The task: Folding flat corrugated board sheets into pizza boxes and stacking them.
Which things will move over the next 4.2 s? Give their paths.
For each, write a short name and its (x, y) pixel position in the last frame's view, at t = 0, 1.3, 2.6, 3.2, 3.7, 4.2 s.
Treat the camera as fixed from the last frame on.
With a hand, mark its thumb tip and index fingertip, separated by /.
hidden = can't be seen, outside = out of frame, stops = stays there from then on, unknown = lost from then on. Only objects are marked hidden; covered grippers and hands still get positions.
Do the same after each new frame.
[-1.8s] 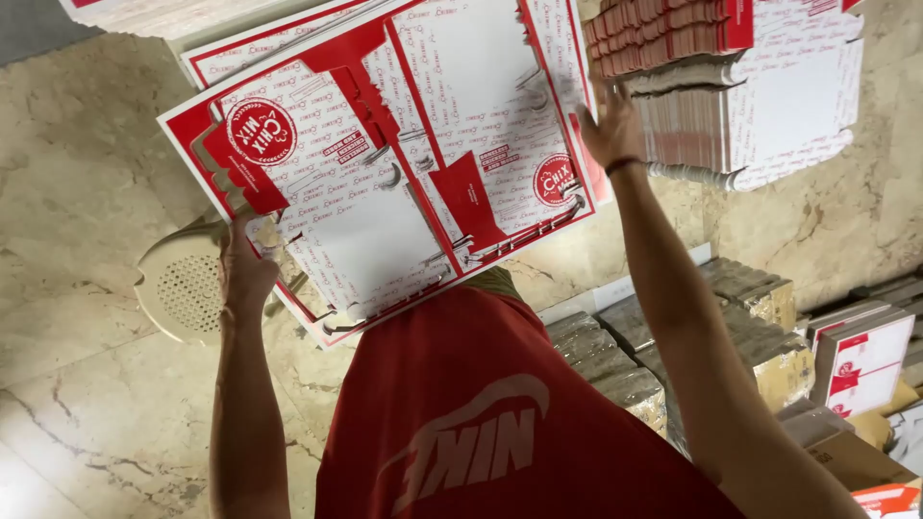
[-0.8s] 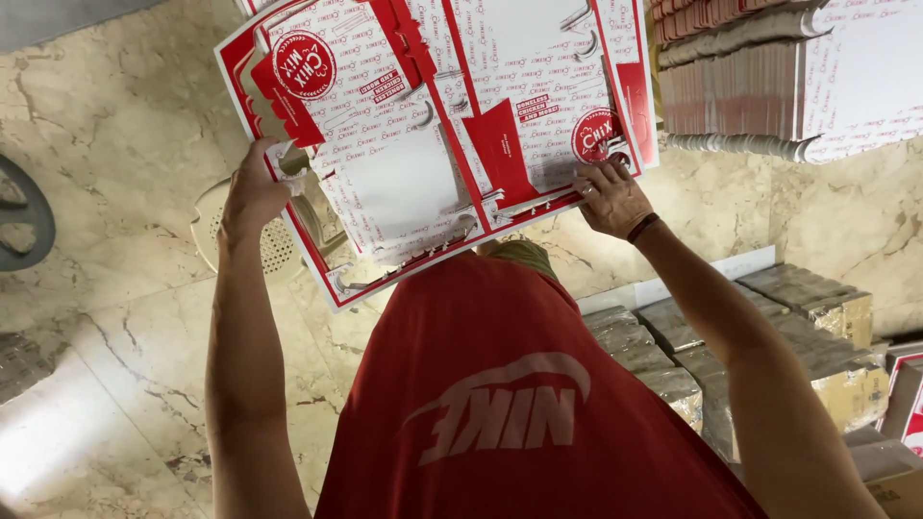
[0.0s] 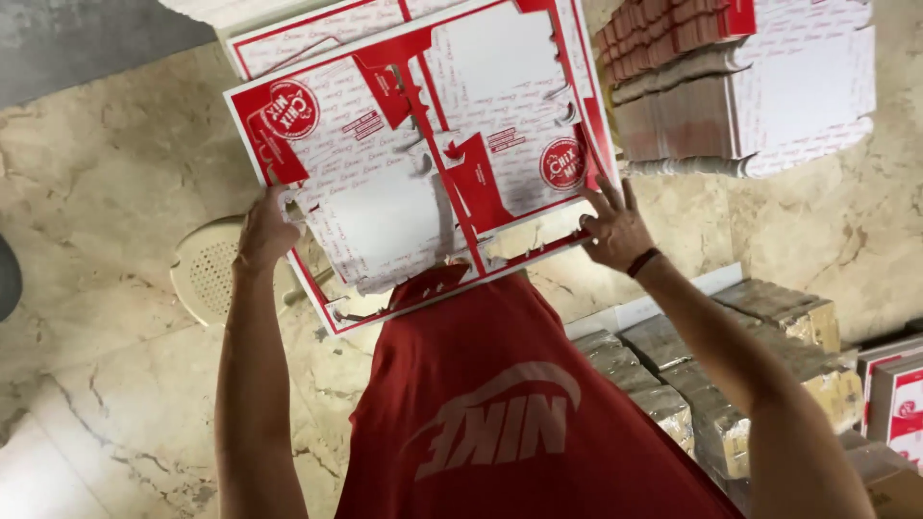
red-edged cardboard offcut frame: (440, 156) (442, 148) (432, 140) (431, 137) (433, 139) (433, 117)
left hand: (288, 230)/(290, 187) (295, 235)/(300, 183) (281, 210)/(287, 163) stops
right hand: (580, 235)/(581, 221) (588, 124)/(565, 93) (572, 116)/(574, 94) (567, 115)/(563, 71) (575, 116)/(569, 69) (621, 109)/(610, 41)

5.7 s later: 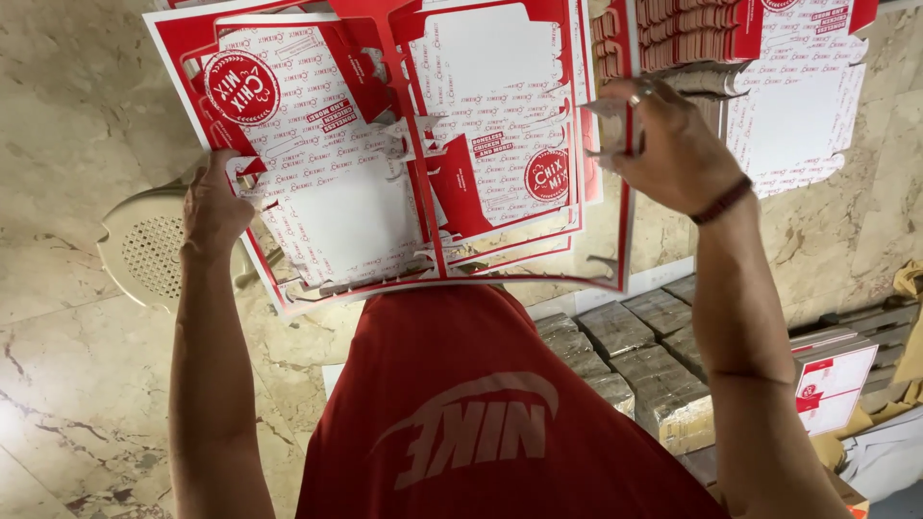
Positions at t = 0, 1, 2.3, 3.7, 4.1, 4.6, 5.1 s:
red-edged cardboard offcut frame: (412, 133) (409, 142) (416, 142) (419, 153) (419, 141) (430, 149) (426, 144)
left hand: (237, 206)/(242, 155) (246, 202)/(239, 155) (234, 202)/(244, 149) (246, 212)/(248, 158) (215, 223)/(229, 158) (256, 215)/(268, 169) (253, 217)/(259, 172)
right hand: (605, 158)/(600, 101) (568, 122)/(594, 87) (565, 177)/(563, 132) (572, 168)/(558, 112) (596, 145)/(587, 104) (580, 164)/(571, 120) (609, 155)/(589, 107)

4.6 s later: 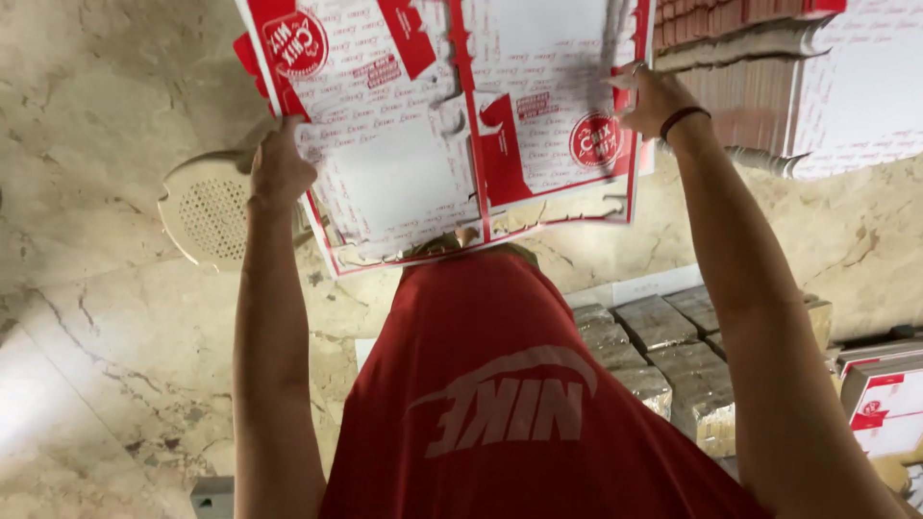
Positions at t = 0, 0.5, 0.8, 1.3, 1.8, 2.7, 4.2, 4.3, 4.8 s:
red-edged cardboard offcut frame: (470, 104) (466, 96) (467, 93) (474, 89) (471, 87) (465, 75) (474, 85) stops
left hand: (296, 166)/(310, 121) (294, 167)/(301, 122) (262, 154)/(270, 101) (289, 148)/(294, 89) (438, 249)/(441, 235) (437, 248)/(436, 231) (303, 153)/(285, 81) (302, 150)/(292, 79) (283, 135)/(288, 89)
right hand: (628, 123)/(621, 77) (661, 115)/(642, 62) (676, 93)/(680, 50) (647, 82)/(639, 42) (646, 74)/(661, 57) (653, 70)/(649, 76) (639, 96)/(629, 54) (633, 100)/(626, 55) (686, 86)/(669, 29)

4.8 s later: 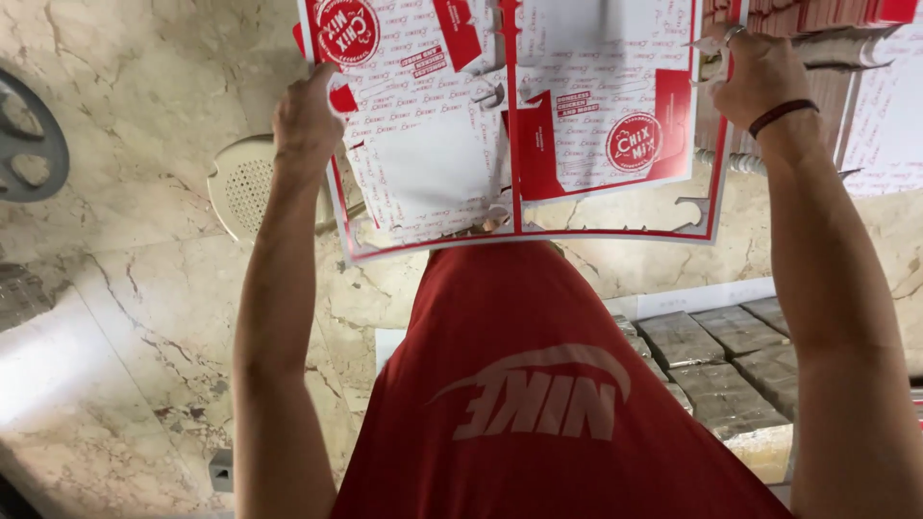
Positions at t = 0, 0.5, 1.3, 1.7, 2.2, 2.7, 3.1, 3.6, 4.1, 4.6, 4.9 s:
red-edged cardboard offcut frame: (511, 75) outside outside outside outside outside outside stops
Chix Mix die-cut box blanks: (414, 101) (414, 101) (414, 101) (414, 101) (414, 101) (414, 101) (414, 101) (417, 99) (413, 132) (459, 166) (560, 157)
left hand: (326, 115)/(335, 72) outside outside outside outside outside outside (389, 213)/(354, 190) (387, 230)/(374, 210) (465, 268)/(453, 231) (508, 275)/(506, 241)
right hand: (724, 87)/(710, 30) outside outside outside outside outside outside (548, 170)/(559, 159) (523, 183)/(507, 178) (544, 226)/(541, 227) (646, 180)/(648, 163)

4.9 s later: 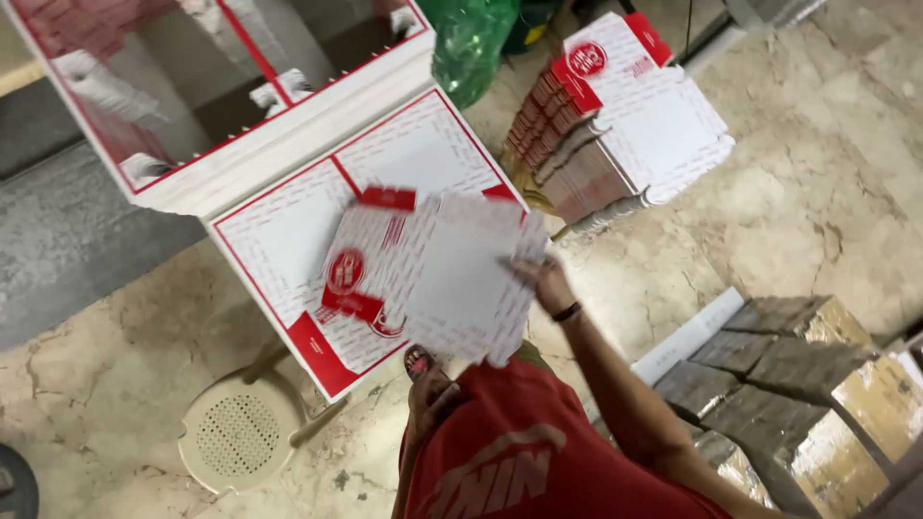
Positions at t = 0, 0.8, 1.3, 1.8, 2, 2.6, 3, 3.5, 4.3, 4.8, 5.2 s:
Chix Mix die-cut box blanks: (433, 274) (673, 50) (647, 109) (636, 99) stops
uncut-looking Chix Mix printed sheets: (378, 231) (378, 231) (378, 231) (378, 231) (378, 231) (371, 229) (375, 235) (369, 228) (378, 251) (377, 265) (379, 250)
left hand: (456, 387)/(445, 361) (695, 171)/(691, 141) (516, 266)/(494, 257) (380, 361)/(360, 359) (346, 375)/(309, 380) (325, 376)/(309, 359) (317, 368)/(297, 357) (318, 367)/(292, 356) (288, 379)/(276, 372) (328, 388)/(277, 388) (461, 250)/(458, 227)
right hand: (511, 262)/(508, 252) (756, 106)/(739, 102) (720, 144)/(714, 150) (699, 136)/(717, 173) (629, 188)/(630, 189) (518, 242)/(527, 236) (525, 234)/(530, 231) (516, 231)/(528, 214) (513, 251)/(516, 262) (510, 253)/(515, 266) (523, 235)/(522, 243)

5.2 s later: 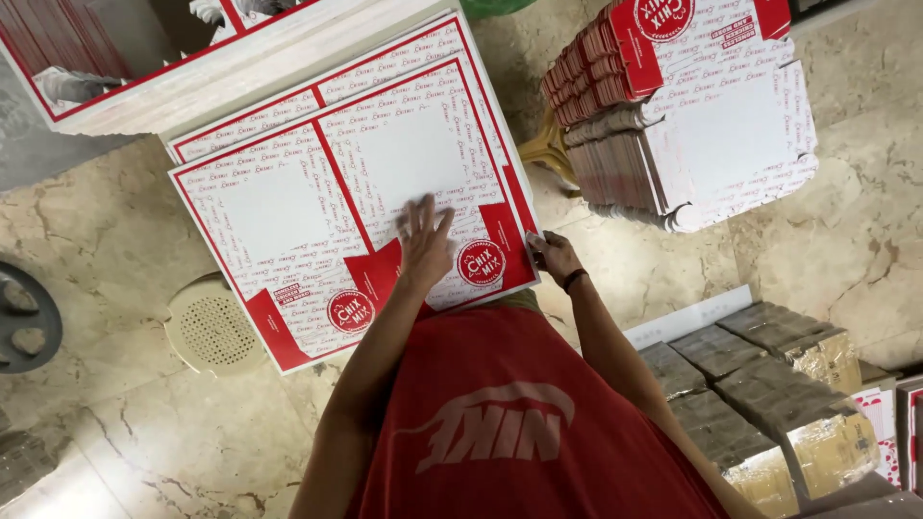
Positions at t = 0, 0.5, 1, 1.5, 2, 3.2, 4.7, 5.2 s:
uncut-looking Chix Mix printed sheets: (358, 223) (355, 225) (353, 215) (354, 214) (347, 203) (348, 215) (358, 219) (366, 222)
left hand: (449, 242)/(452, 213) (458, 244)/(461, 200) (462, 263)/(479, 201) (464, 191)/(466, 135) (446, 188)/(465, 136) (427, 279)/(403, 211) (346, 321)/(365, 266) (326, 320)/(359, 271)
right hand: (526, 232)/(524, 236) (530, 253)/(519, 268) (500, 273)/(505, 295) (489, 187)/(494, 213) (497, 170)/(489, 208) (414, 302)/(411, 302) (380, 330)/(383, 335) (355, 343)/(375, 334)

